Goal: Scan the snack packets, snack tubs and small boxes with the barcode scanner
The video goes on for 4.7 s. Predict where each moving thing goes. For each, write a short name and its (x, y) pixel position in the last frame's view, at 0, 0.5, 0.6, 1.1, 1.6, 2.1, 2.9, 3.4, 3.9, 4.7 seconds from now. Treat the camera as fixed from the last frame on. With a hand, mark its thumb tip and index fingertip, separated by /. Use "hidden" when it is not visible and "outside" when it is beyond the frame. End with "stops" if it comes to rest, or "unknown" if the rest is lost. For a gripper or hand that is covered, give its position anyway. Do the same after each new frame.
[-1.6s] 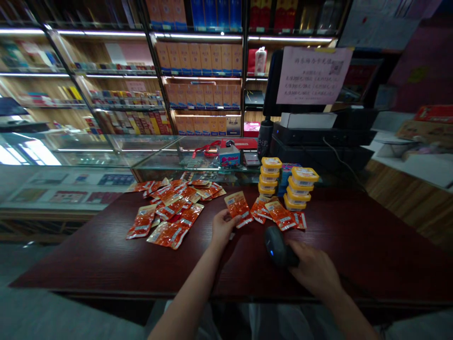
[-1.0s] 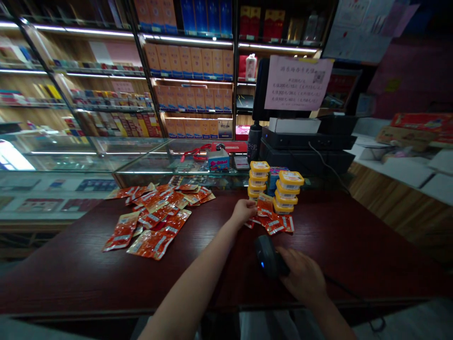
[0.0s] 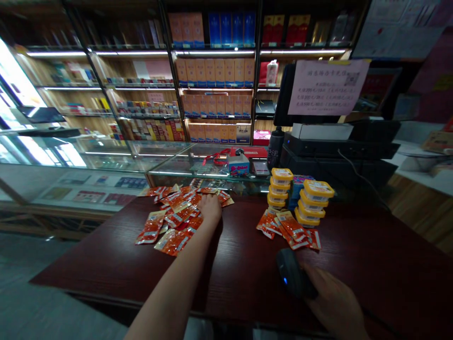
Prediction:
black handheld barcode scanner: (293, 274) (292, 273) (292, 273) (291, 272) (293, 265) (275, 248) (284, 258) (285, 265) stops
orange snack packet: hidden hidden hidden (214, 198) (234, 213) (239, 220) (240, 226) (252, 203) (262, 203) (262, 203)
left hand: (220, 201)/(218, 200) (218, 204)/(210, 195) (218, 204)/(209, 193) (210, 200)/(210, 197) (230, 204)/(227, 202) (241, 218)/(236, 213) (234, 216)/(231, 214) (252, 206)/(253, 200) (254, 205)/(257, 197) (223, 206)/(217, 199)
right hand: (311, 287)/(300, 268) (313, 287)/(300, 267) (312, 286)/(300, 267) (310, 284)/(299, 266) (308, 281)/(297, 263) (270, 265)/(269, 253) (295, 273)/(288, 257) (303, 279)/(292, 260) stops

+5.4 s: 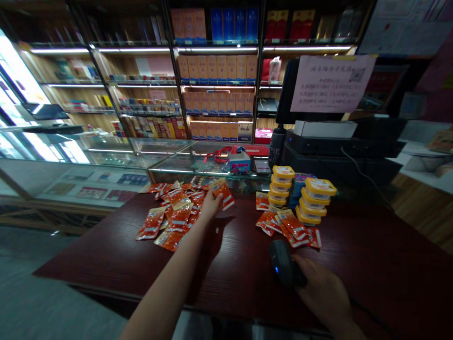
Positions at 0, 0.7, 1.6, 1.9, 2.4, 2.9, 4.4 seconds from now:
black handheld barcode scanner: (285, 264) (261, 239) (285, 262) stops
orange snack packet: (224, 195) (232, 213) (238, 211) (259, 204) (263, 205) stops
orange snack packet: hidden (205, 203) (205, 203) (205, 203) (205, 203) (205, 203) (217, 202)
left hand: (222, 195)/(221, 193) (234, 217)/(230, 208) (238, 214)/(235, 212) (257, 208)/(258, 207) (253, 211)/(255, 203) (209, 205)/(198, 203) (211, 199)/(207, 195)
right hand: (302, 276)/(291, 259) (254, 253)/(257, 242) (299, 273)/(291, 256) stops

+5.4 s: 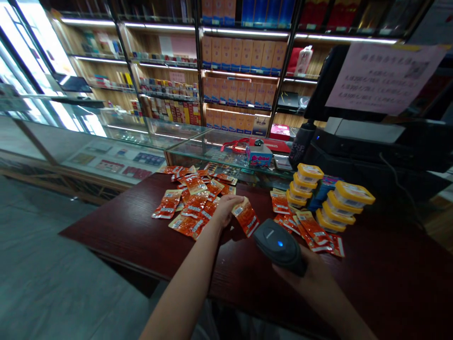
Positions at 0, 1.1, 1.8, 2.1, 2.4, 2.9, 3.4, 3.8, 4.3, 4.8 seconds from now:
black handheld barcode scanner: (279, 246) (302, 265) (301, 269) (304, 270) (303, 270) (303, 270) (306, 257) (294, 247) (288, 253) (301, 261)
orange snack packet: (246, 216) (270, 192) (281, 198) stops
orange snack packet: (194, 208) (194, 208) (194, 208) (194, 208) (198, 206) (204, 204) (249, 204) (249, 206) (250, 206) (275, 206)
left hand: (245, 200)/(245, 201) (266, 194)/(257, 196) (263, 198)/(261, 193) (233, 191)/(232, 190) (204, 198)/(195, 194) (211, 203)/(199, 201) (254, 213)/(249, 202) (252, 214)/(249, 205) (250, 213)/(248, 206) (275, 209)/(269, 207)
right hand: (273, 263)/(270, 247) (315, 278)/(309, 260) (317, 283)/(310, 262) (319, 283)/(310, 265) (320, 284)/(311, 266) (317, 283)/(312, 265) (305, 273)/(303, 259) (287, 263)/(283, 246) (293, 271)/(288, 254) (316, 276)/(308, 258)

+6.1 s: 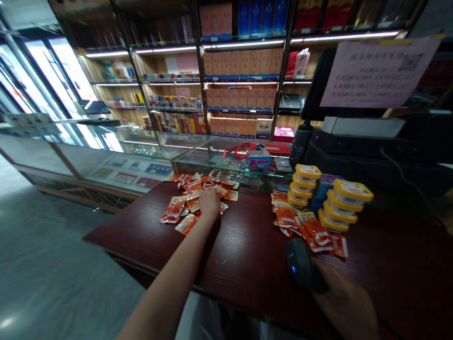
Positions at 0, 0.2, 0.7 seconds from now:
orange snack packet: (219, 191) (219, 191) (241, 198)
left hand: (218, 196)/(217, 194) (216, 195)/(213, 192) (240, 197)/(237, 196)

